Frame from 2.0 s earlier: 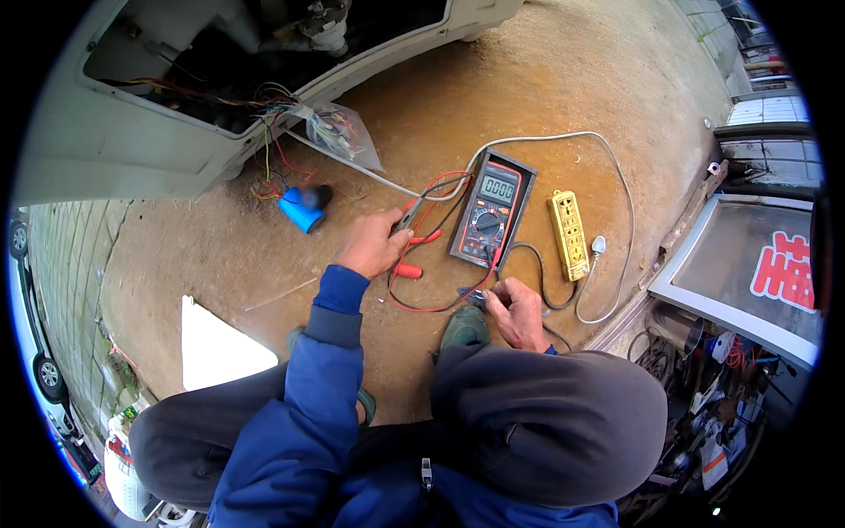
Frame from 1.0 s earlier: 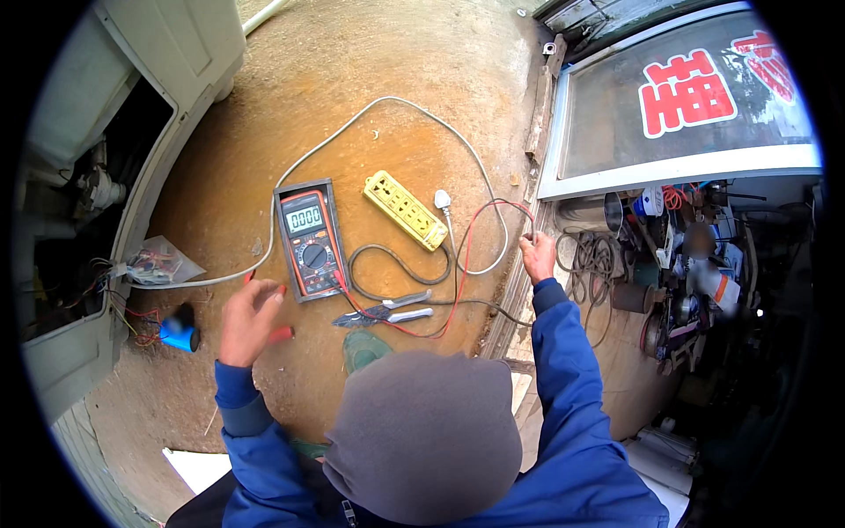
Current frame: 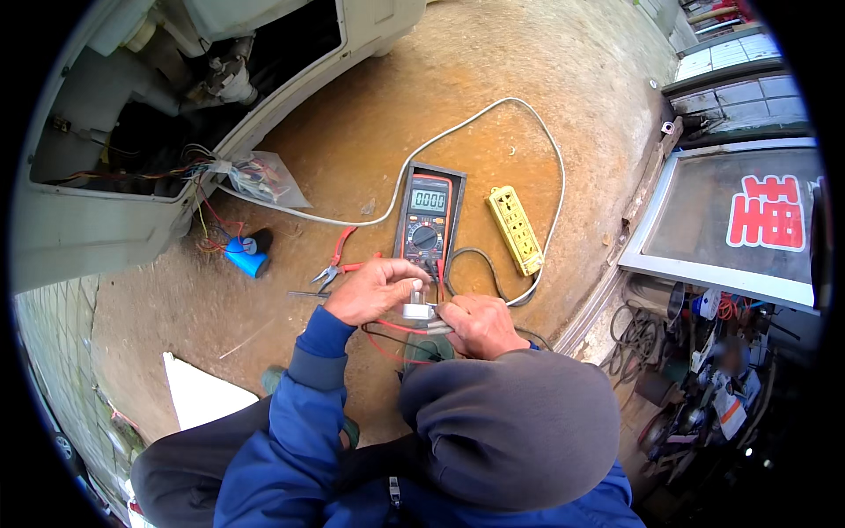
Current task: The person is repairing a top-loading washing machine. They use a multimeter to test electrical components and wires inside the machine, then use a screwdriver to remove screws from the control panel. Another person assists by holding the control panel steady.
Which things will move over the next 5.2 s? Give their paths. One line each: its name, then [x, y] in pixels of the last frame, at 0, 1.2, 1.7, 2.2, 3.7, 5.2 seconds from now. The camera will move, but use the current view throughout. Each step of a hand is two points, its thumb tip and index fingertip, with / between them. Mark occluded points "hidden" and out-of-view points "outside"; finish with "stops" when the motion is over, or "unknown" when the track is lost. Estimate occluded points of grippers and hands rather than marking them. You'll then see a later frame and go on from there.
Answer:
red and black multimeter test probes: [442, 327] [439, 245] [479, 280] [565, 283] [441, 289] [455, 277]
gray power plug with cord: [419, 310] [385, 278] [389, 264] [382, 266] [400, 262] [405, 279]
left hand: [419, 276]/[430, 277] [406, 278]/[404, 261] [413, 264]/[405, 262] [417, 272]/[417, 258] [414, 266]/[415, 237] [417, 290]/[421, 266]
right hand: [448, 324]/[448, 314] [434, 246]/[435, 236] [461, 271]/[469, 284] [609, 234]/[568, 242] [427, 285]/[419, 282] [456, 266]/[441, 266]

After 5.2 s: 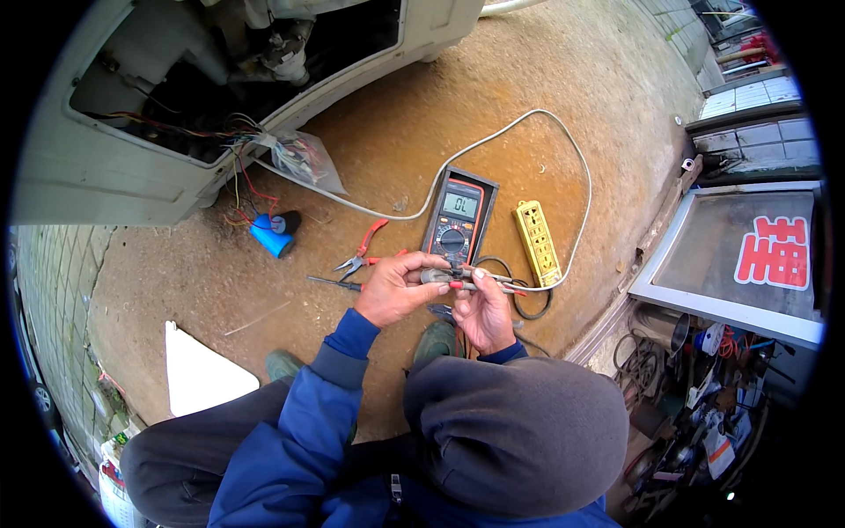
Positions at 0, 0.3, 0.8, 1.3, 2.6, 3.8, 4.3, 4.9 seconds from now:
red and black multimeter test probes: [478, 281] [477, 280] [488, 282] [489, 279] [506, 275] [495, 274] stops
left hand: [442, 288]/[447, 266] [443, 285]/[450, 265] [454, 284]/[458, 265] [455, 282]/[463, 265] [470, 275]/[472, 260] [462, 277]/[465, 264] stops
right hand: [480, 270]/[466, 269] [480, 271]/[467, 267] [488, 271]/[470, 267] [489, 271]/[472, 267] [507, 264]/[490, 272] [494, 264]/[479, 268] [494, 268]/[479, 270] [488, 268]/[476, 268]

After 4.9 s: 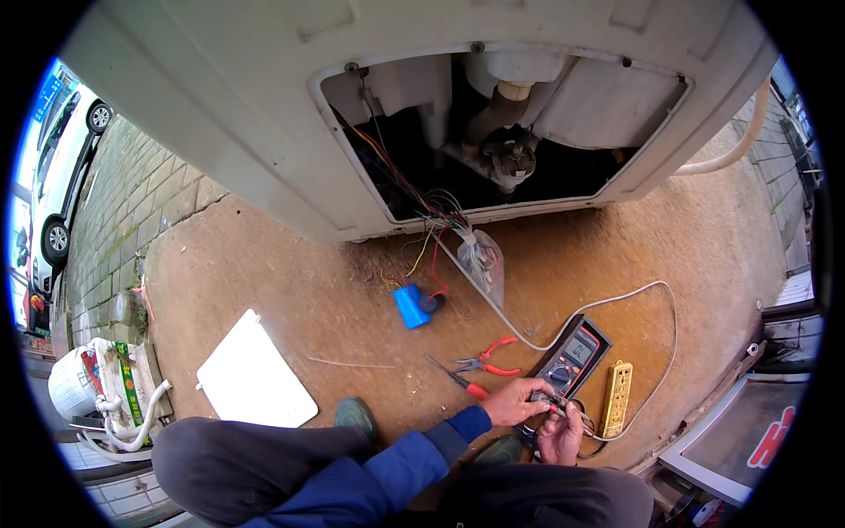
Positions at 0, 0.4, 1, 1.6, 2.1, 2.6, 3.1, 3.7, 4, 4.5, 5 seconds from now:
red and black multimeter test probes: [568, 411] [564, 409] [565, 411] [571, 411] [577, 411] [622, 391] [622, 391] [622, 391] hidden hidden hidden
gray power plug with cord: [540, 397] [539, 397] [541, 399] [540, 400] [541, 402] [555, 386] [565, 382] [565, 382] hidden hidden hidden
red-handled screwdriver: [462, 381] [462, 381] [462, 381] [462, 381] [462, 381] [462, 381] [474, 394] [729, 294] hidden hidden hidden
left hand: [546, 406]/[554, 396] [542, 404]/[550, 393] [540, 407]/[548, 396] [543, 407]/[549, 396] [548, 408]/[551, 395] [507, 355]/[508, 347] [512, 342]/[513, 338] unknown
right hand: [571, 405]/[563, 403] [570, 402]/[562, 399] [570, 403]/[561, 401] [574, 403]/[564, 402] [580, 403]/[568, 403] [565, 424]/[562, 421] [473, 406]/[477, 398] [721, 316]/[721, 308] unknown

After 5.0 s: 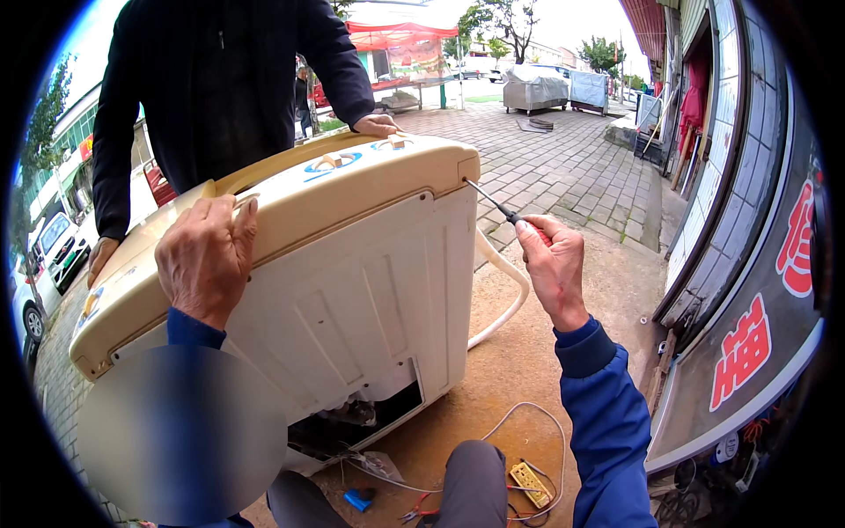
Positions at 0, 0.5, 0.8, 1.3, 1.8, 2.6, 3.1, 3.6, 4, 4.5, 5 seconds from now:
red-handled screwdriver: [512, 218] [500, 234] [489, 234] [483, 228] [481, 222] [479, 217] [481, 215] [486, 216] [482, 221] [498, 214] [492, 220]
left hand: [248, 199]/[226, 206] [254, 198]/[229, 205] [254, 199]/[229, 205] [258, 202]/[233, 205] [259, 204]/[238, 207] [256, 208]/[242, 206] [178, 247]/[182, 246] [178, 247]/[184, 248] [180, 245]/[186, 248] [188, 243]/[187, 261] [178, 249]/[179, 249]
right hand: [521, 226]/[520, 225] [506, 242]/[509, 231] [495, 244]/[496, 236] [494, 227]/[485, 251] [489, 235]/[503, 254] [498, 232]/[497, 213] [488, 240]/[501, 228] [492, 227]/[502, 211] [493, 225]/[489, 233] [514, 211]/[523, 208] [498, 234]/[507, 219]

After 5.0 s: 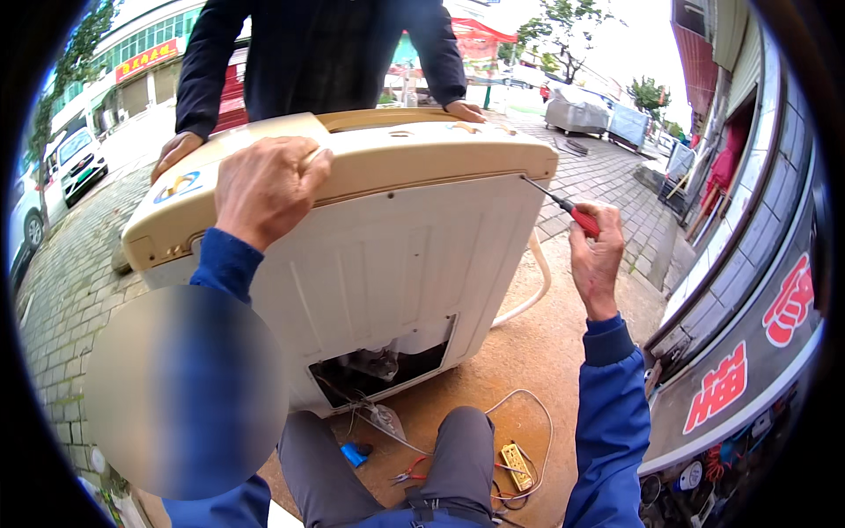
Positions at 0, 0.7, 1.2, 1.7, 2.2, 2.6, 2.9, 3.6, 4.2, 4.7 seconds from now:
red-handled screwdriver: [568, 206] [566, 207] [561, 205] [559, 210] [567, 205] [584, 221] [601, 236] [596, 262] [501, 246] [452, 244]
left hand: [324, 153]/[309, 156] [321, 154]/[307, 150] [399, 157]/[403, 141] [513, 182]/[518, 173] [514, 181]/[518, 176] [514, 179]/[514, 177] [516, 174]/[516, 163] [522, 176]/[517, 168] [361, 115]/[338, 121] [362, 121]/[347, 125]
right hand: [573, 216]/[580, 207] [566, 218]/[579, 202] [566, 214]/[572, 205] [558, 223]/[568, 208] [570, 204]/[576, 199] [589, 229]/[594, 222] [609, 245]/[612, 240] [607, 266]/[607, 263] [506, 260]/[520, 242] [460, 254]/[472, 237]

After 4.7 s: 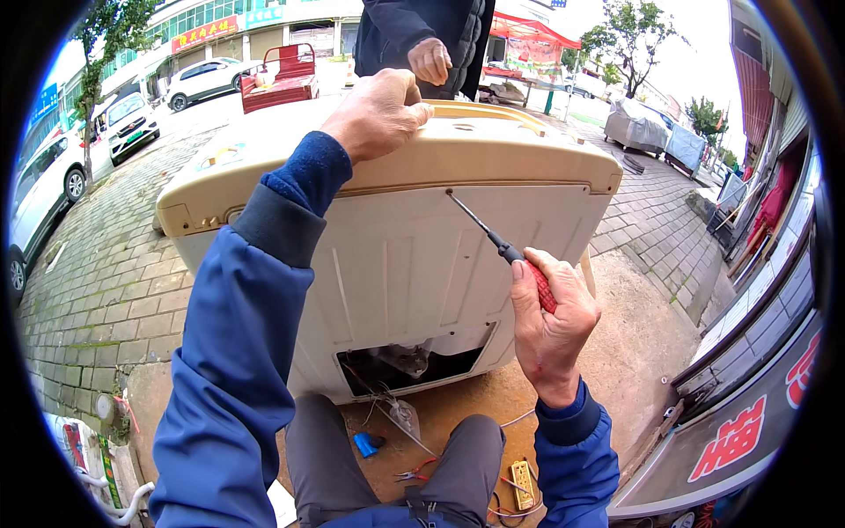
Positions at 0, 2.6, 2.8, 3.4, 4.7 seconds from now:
red-handled screwdriver: [510, 253] [511, 265] [497, 281] [469, 294] [490, 288]
left hand: [426, 109]/[409, 112] [419, 141]/[393, 143] [421, 129]/[400, 134] [411, 164]/[397, 156] [418, 158]/[407, 153]
right hand: [516, 265]/[531, 249] [512, 269]/[500, 260] [502, 284]/[482, 274] [477, 284]/[465, 310] [467, 282]/[491, 307]

